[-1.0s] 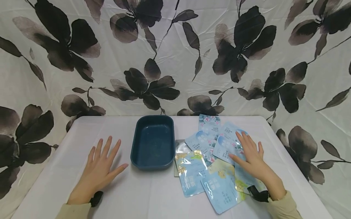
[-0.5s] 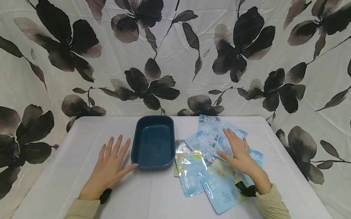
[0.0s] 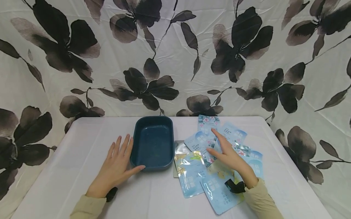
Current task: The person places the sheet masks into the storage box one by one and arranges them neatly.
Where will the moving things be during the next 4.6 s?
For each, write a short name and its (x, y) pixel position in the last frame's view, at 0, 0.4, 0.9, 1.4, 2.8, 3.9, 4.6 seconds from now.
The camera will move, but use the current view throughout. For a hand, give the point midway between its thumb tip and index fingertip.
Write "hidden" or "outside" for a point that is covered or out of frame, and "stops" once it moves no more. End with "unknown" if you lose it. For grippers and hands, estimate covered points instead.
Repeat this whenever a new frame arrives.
light blue sheet mask packet with yellow floral top: (191, 175) (191, 175) (190, 173) (191, 174) (193, 167) (192, 158) (195, 148)
right hand: (204, 138) (193, 143) (188, 152) (186, 156) (191, 151) (194, 145) (199, 137)

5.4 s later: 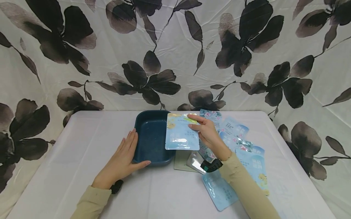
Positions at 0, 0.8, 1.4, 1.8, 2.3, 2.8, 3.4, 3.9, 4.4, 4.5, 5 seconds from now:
light blue sheet mask packet with yellow floral top: (182, 132) (165, 126) (157, 133) (155, 137) (154, 140) stops
right hand: (183, 120) (167, 115) (160, 121) (157, 124) (151, 125) (152, 123) (166, 114) (188, 112) (203, 116) (203, 118) (197, 130)

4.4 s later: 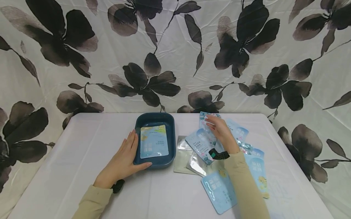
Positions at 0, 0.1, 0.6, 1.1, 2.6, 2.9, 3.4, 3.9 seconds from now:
blue sheet mask packet with pink lotus print: (202, 146) (202, 146) (202, 146) (202, 145) (199, 145) (198, 144) (198, 142) (196, 138)
right hand: (203, 116) (203, 118) (197, 130) (194, 136) (193, 135) (194, 132) (195, 130) (196, 128)

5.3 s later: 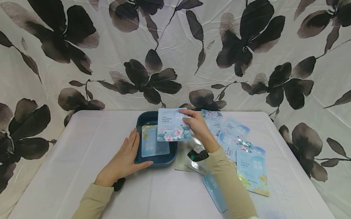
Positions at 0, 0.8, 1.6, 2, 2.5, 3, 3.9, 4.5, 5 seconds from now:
blue sheet mask packet with pink lotus print: (174, 125) (157, 131) (153, 137) (152, 137) (152, 141) stops
right hand: (175, 114) (160, 120) (156, 125) (154, 127) (151, 130) (151, 130) (150, 131) (159, 121) (184, 120)

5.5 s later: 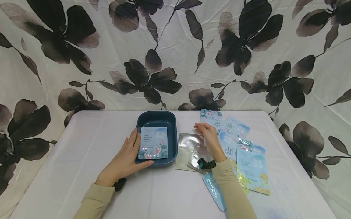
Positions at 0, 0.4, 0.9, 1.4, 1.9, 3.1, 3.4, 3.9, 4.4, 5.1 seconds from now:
pale green and silver sheet mask packet: (189, 151) (189, 151) (188, 151) (188, 153) (188, 151) (191, 141) (190, 142) (191, 141) (196, 132) (203, 122)
right hand: (192, 125) (185, 131) (180, 138) (187, 140) (189, 141) (195, 130) (192, 132) (192, 135) (198, 128) (207, 121)

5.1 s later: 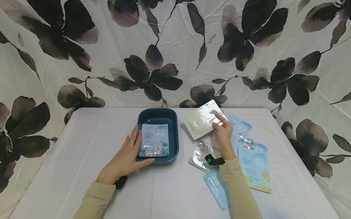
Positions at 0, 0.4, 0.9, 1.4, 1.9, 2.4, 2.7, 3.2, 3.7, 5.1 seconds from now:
pale green and silver sheet mask packet: (204, 120) (202, 119) (193, 120) (181, 125) (168, 128) (156, 132) (152, 135) (152, 138) (153, 138) (155, 138)
right hand: (208, 118) (208, 116) (200, 116) (186, 119) (171, 118) (157, 119) (152, 122) (153, 125) (155, 126) (165, 112)

